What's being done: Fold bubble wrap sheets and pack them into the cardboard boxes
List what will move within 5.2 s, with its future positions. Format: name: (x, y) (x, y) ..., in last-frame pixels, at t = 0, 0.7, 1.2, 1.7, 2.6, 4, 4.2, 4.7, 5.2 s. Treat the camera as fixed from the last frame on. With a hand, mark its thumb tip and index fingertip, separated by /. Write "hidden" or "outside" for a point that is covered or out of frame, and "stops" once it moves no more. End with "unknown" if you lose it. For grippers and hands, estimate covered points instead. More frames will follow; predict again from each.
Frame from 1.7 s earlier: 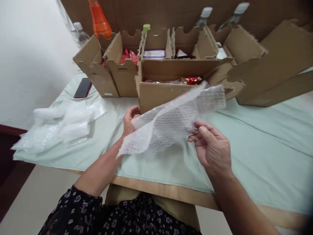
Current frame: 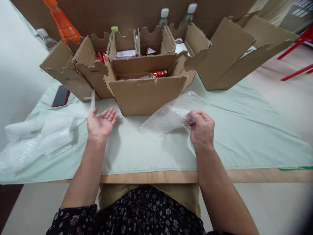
small bubble wrap sheet: (170, 116) (181, 129) (163, 129) (139, 139) (160, 167) (146, 143) (145, 143) (151, 143) (152, 143)
narrow bubble wrap sheet: (81, 110) (91, 109) stops
left hand: (94, 109)/(105, 107) (151, 134)/(151, 143) (131, 143)/(128, 153) (129, 117)/(131, 120) (121, 160)/(118, 159) (138, 178)/(140, 151) (137, 179)/(138, 148) (125, 152)/(127, 154) (129, 142)/(130, 140)
right hand: (188, 112)/(190, 116) (207, 118)/(214, 111) (192, 94)/(202, 79) (171, 171)/(173, 175) (186, 169)/(189, 175) (179, 161)/(170, 157) (174, 156)/(170, 158) (179, 160)/(175, 141) (171, 142)/(176, 150)

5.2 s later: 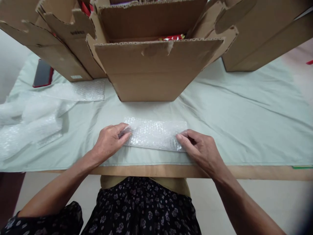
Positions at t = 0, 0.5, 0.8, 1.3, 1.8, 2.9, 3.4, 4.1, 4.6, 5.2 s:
small bubble wrap sheet: (154, 134) (154, 135) (155, 134) (149, 133) (151, 134) (156, 142) (151, 153) (152, 145) (149, 139) (149, 138)
left hand: (128, 132)/(129, 130) (125, 127)/(126, 118) (127, 124)/(127, 116) (126, 124)/(127, 114) (146, 151)/(151, 136) (130, 135)/(139, 134) (132, 176)/(150, 173) (141, 164)/(146, 162) (140, 154)/(142, 146) (141, 163)/(147, 161)
right hand: (178, 135)/(182, 144) (180, 137)/(187, 146) (181, 137)/(187, 147) (169, 136)/(169, 132) (165, 137)/(165, 132) (174, 149)/(171, 138) (164, 174)/(157, 168) (170, 168)/(169, 153) (160, 151)/(157, 143) (160, 153)/(159, 143)

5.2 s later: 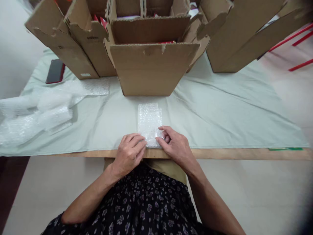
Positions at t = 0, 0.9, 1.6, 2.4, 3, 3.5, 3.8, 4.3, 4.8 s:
small bubble wrap sheet: (150, 125) (155, 126) (154, 132) (154, 136) (161, 149) (166, 131) (194, 86) (179, 54) (169, 33)
left hand: (143, 145)/(149, 143) (144, 132)/(147, 127) (142, 141)/(146, 133) (146, 135)/(145, 126) (151, 144)/(163, 127) (155, 141)/(163, 138) (151, 93)/(154, 71) (132, 74)/(142, 71) (127, 68)/(129, 47)
right hand: (160, 138)/(158, 130) (159, 141)/(158, 132) (159, 138)/(155, 139) (160, 132)/(157, 131) (156, 145)/(155, 124) (168, 135)/(166, 127) (192, 113)/(192, 116) unknown

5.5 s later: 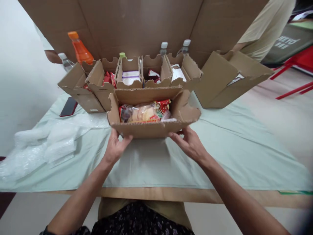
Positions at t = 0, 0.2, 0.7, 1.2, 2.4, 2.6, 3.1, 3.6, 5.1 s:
cardboard box with snack bag: (149, 121) (131, 132) (141, 134) (187, 150) (241, 124) (233, 114) (226, 105) hidden (194, 77)
cardboard box with white carton: (183, 74) (183, 74) (183, 74) (183, 74) (183, 74) (183, 74) (183, 74) (183, 74) (178, 81)
left hand: (131, 134)/(124, 122) (115, 150)/(107, 137) (122, 150)/(114, 137) (147, 145)/(149, 130) (155, 146)/(160, 138) (155, 146)/(160, 141) (155, 147)/(161, 143) stops
right hand: (166, 130)/(168, 127) (158, 142)/(160, 139) (163, 151)/(167, 150) (193, 181)/(203, 162) (234, 144)/(276, 137) (225, 133)/(272, 124) (217, 120)/(264, 111) unknown

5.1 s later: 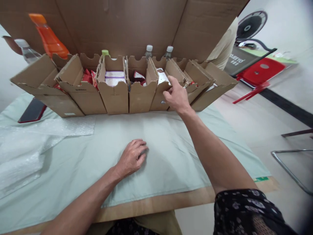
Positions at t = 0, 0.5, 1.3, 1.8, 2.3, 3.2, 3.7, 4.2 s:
cardboard box with white carton: (165, 85) (185, 123) (178, 134) (143, 111) (145, 111) (138, 111) stops
long bubble wrap sheet: (23, 145) (23, 145) (23, 145) (23, 145) (16, 145) (135, 153) (163, 158) (156, 161)
left hand: (142, 153)/(149, 149) (139, 149)/(140, 135) (136, 153)/(136, 130) (110, 140)/(108, 125) (27, 151)/(26, 138) (119, 142)/(125, 136) (125, 152)/(122, 134) (101, 154)/(110, 145)
right hand: (165, 93)/(165, 80) (201, 152)/(202, 147) (180, 158)/(188, 151) (151, 137)/(156, 135) (151, 138)/(155, 136) (135, 150)/(134, 148) (175, 160)/(164, 155) (194, 151)/(186, 151)

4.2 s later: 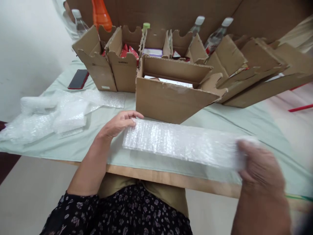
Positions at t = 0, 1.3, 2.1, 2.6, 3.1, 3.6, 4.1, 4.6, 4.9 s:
long bubble wrap sheet: (186, 144) (163, 144) (172, 145) (169, 147) (163, 149) (163, 141) (162, 141) (157, 140) (157, 140)
left hand: (136, 125)/(143, 120) (141, 111)/(142, 102) (149, 141)/(151, 139) (148, 143)/(150, 136) (129, 134)/(133, 132) (132, 122)/(127, 106) (152, 143)/(155, 131) (132, 141)/(129, 127) (130, 144)/(128, 130)
right hand: (236, 142)/(222, 142) (185, 113)/(184, 106) (169, 145)/(163, 146) (174, 141)/(169, 144) (202, 141)/(197, 141) (206, 131)/(208, 126) (162, 139)/(159, 128) (181, 140)/(183, 129) (184, 143)/(185, 132)

